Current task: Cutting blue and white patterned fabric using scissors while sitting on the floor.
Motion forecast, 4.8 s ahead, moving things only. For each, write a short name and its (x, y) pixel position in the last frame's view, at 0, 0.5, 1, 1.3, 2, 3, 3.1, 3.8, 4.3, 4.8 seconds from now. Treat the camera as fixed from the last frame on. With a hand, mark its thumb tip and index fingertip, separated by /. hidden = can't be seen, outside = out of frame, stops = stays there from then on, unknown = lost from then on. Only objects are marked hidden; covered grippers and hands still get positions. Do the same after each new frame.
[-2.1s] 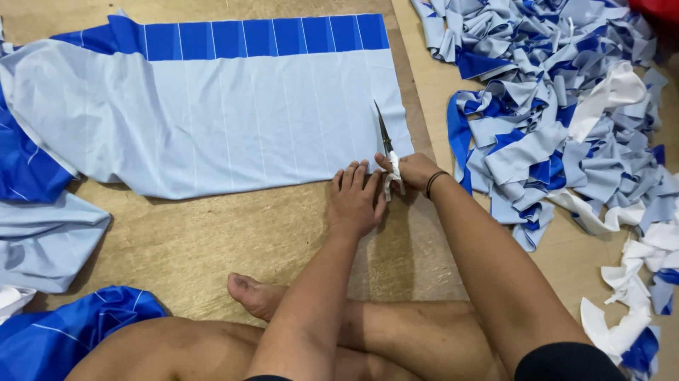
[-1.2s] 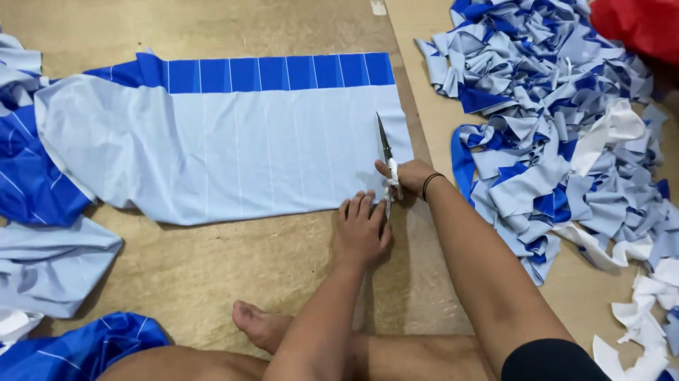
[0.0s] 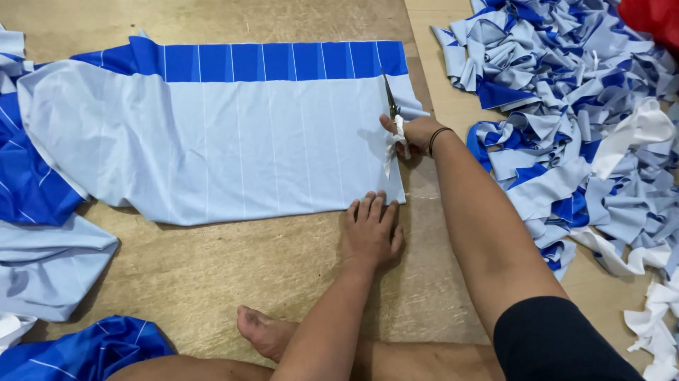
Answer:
white-handled scissors: (396, 116) (389, 100) (387, 86) (382, 74) (435, 103) (489, 320) stops
blue striped fabric sheet: (239, 132) (239, 129) (239, 133) (236, 131) (238, 134) (260, 141) (262, 145) (353, 182) (414, 240) (321, 115)
two-tone blue fabric strip: hidden hidden hidden hidden (453, 95) (513, 200) stops
left hand: (399, 230)/(392, 200) (399, 226)/(393, 198) (398, 228)/(391, 201) (399, 226)/(392, 199) (403, 232)/(398, 203) (239, 210)/(242, 224) (235, 209)/(246, 219) (142, 147)/(153, 152) (48, 207)/(56, 152) outside
right hand: (379, 122)/(396, 144) (372, 109)/(389, 127) (372, 98)/(390, 116) (369, 87)/(388, 103) (408, 110)/(421, 130) (421, 222)/(435, 231) (414, 215)/(427, 228) (595, 153)/(614, 139) outside (648, 35)/(660, 28)

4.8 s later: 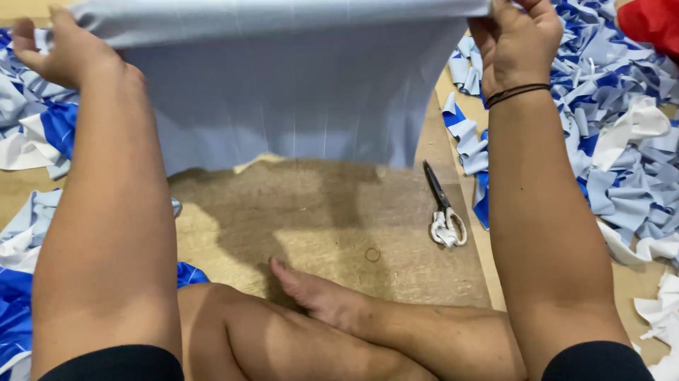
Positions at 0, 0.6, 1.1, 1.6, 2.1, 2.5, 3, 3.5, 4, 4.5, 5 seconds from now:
white-handled scissors: (443, 210) (443, 210) (443, 210) (443, 210) (443, 210) (443, 210) (443, 210) (443, 210) (443, 210) (443, 210) (415, 198)
blue striped fabric sheet: (286, 79) (261, 126) (263, 142) (260, 141) (258, 137) (260, 139) (260, 143) (262, 147) (260, 150) stops
left hand: (54, 10)/(38, 22) (137, 181)/(132, 179) (162, 209)/(150, 217) (150, 213)/(139, 222) (150, 210)/(136, 224) (150, 211)/(143, 217) (147, 210)/(137, 225) (334, 199)/(322, 182) (344, 179)/(324, 153) (353, 197)/(324, 157) (357, 201)/(327, 160)
right hand: (499, 7)/(507, 2) (410, 152)/(415, 149) (404, 176)/(413, 172) (400, 174)/(412, 171) (399, 172)/(411, 171) (404, 176)/(413, 173) (404, 176)/(414, 176) (383, 198)/(403, 182) (362, 208)/(375, 182) (366, 205)/(375, 182) (411, 225)/(418, 223)

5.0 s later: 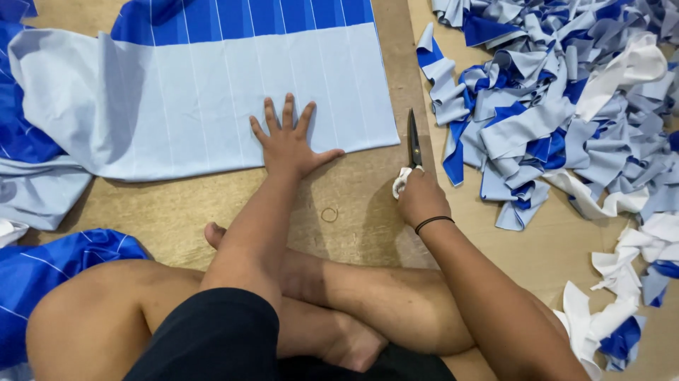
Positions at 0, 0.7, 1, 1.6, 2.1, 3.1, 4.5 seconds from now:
white-handled scissors: (413, 159) (430, 176) (412, 194) (375, 179) (369, 177) (359, 137) (347, 83)
blue striped fabric sheet: (223, 90) (226, 89) (221, 90) (221, 101) (221, 102) (215, 97) (204, 87)
right hand: (403, 186)/(410, 183) (420, 193)/(419, 199) (407, 219)/(408, 216) (368, 195)/(379, 212) (362, 196)/(376, 211) (355, 151)/(367, 168) (345, 99)/(361, 115)

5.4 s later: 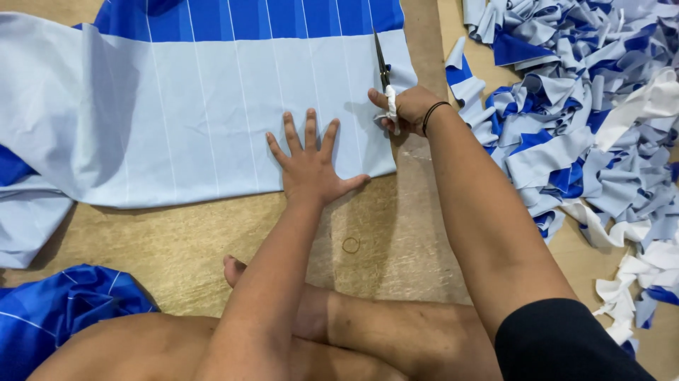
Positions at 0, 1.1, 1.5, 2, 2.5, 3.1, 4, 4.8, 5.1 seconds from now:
white-handled scissors: (387, 85) (384, 45) (379, 34) (384, 26) (466, 161) (391, 258) (377, 226) (373, 198) (370, 187)
blue striped fabric sheet: (212, 101) (209, 99) (209, 100) (205, 98) (204, 98) (209, 129) (214, 143) (203, 131) (200, 131)
two-tone blue fabric strip: hidden hidden hidden (399, 9) (489, 105) stops
left hand: (367, 180)/(334, 118) (369, 184)/(336, 121) (369, 183)/(336, 122) (367, 186)/(334, 126) (370, 186)/(338, 122) (351, 164)/(337, 125) stops
right hand: (367, 90)/(382, 108) (365, 46)/(379, 66) (360, 33)/(376, 52) (364, 31)/(380, 51) (455, 145)/(452, 167) (380, 274)/(382, 294) (358, 243)/(368, 258) (353, 215)/(364, 230) (350, 204)/(365, 219)

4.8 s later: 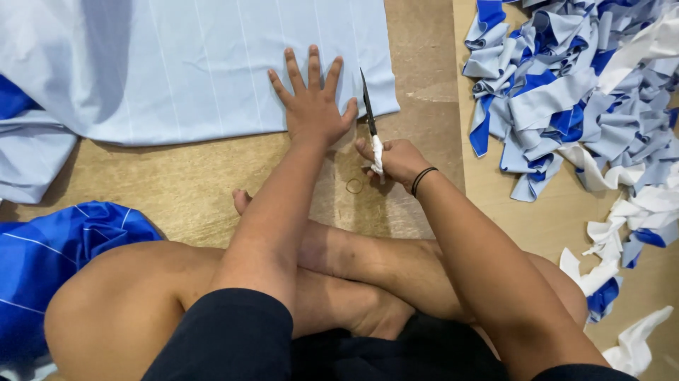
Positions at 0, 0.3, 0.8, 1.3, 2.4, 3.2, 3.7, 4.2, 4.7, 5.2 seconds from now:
white-handled scissors: (373, 129) (371, 119) (369, 100) (365, 74) (359, 29) outside outside outside (430, 12) (426, 144)
blue striped fabric sheet: (207, 61) (204, 60) (200, 58) (198, 62) (184, 48) (178, 42) (173, 39) (167, 36) (164, 41) (193, 54)
two-tone blue fabric strip: hidden hidden hidden hidden hidden hidden outside outside outside (472, 66)
left hand: (352, 101)/(336, 55) (353, 98)/(336, 51) (353, 102)/(335, 56) (351, 105)/(333, 56) (346, 103)/(329, 59) (345, 102)/(327, 56) (346, 102)/(329, 58) (344, 105)/(328, 60) (345, 108)/(328, 64) (352, 115)/(336, 69)
right hand: (354, 145)/(365, 162) (352, 134)/(366, 151) (345, 113)/(358, 132) (341, 87)/(353, 111) (332, 35)/(347, 55) outside/(341, 10) outside outside (403, 2)/(412, 22) (422, 165)/(437, 168)

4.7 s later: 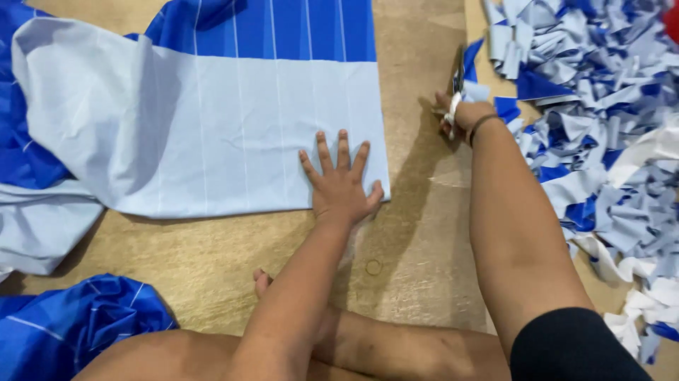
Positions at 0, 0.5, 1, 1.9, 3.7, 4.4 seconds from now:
white-handled scissors: (456, 93) (448, 213) (432, 210) (440, 230) stops
blue striped fabric sheet: (217, 114) (244, 129) (237, 141) (220, 123) (115, 57) (258, 101)
two-tone blue fabric strip: (472, 76) (504, 155) stops
left hand: (379, 183)/(366, 141) (385, 189)/(374, 146) (375, 189)/(360, 148) (364, 182)/(356, 146) outside (75, 163)/(88, 166)
right hand: (436, 88)/(442, 104) (450, 240)/(464, 243) (449, 247)/(445, 251) (370, 188)/(376, 197) outside (416, 181)/(413, 177)

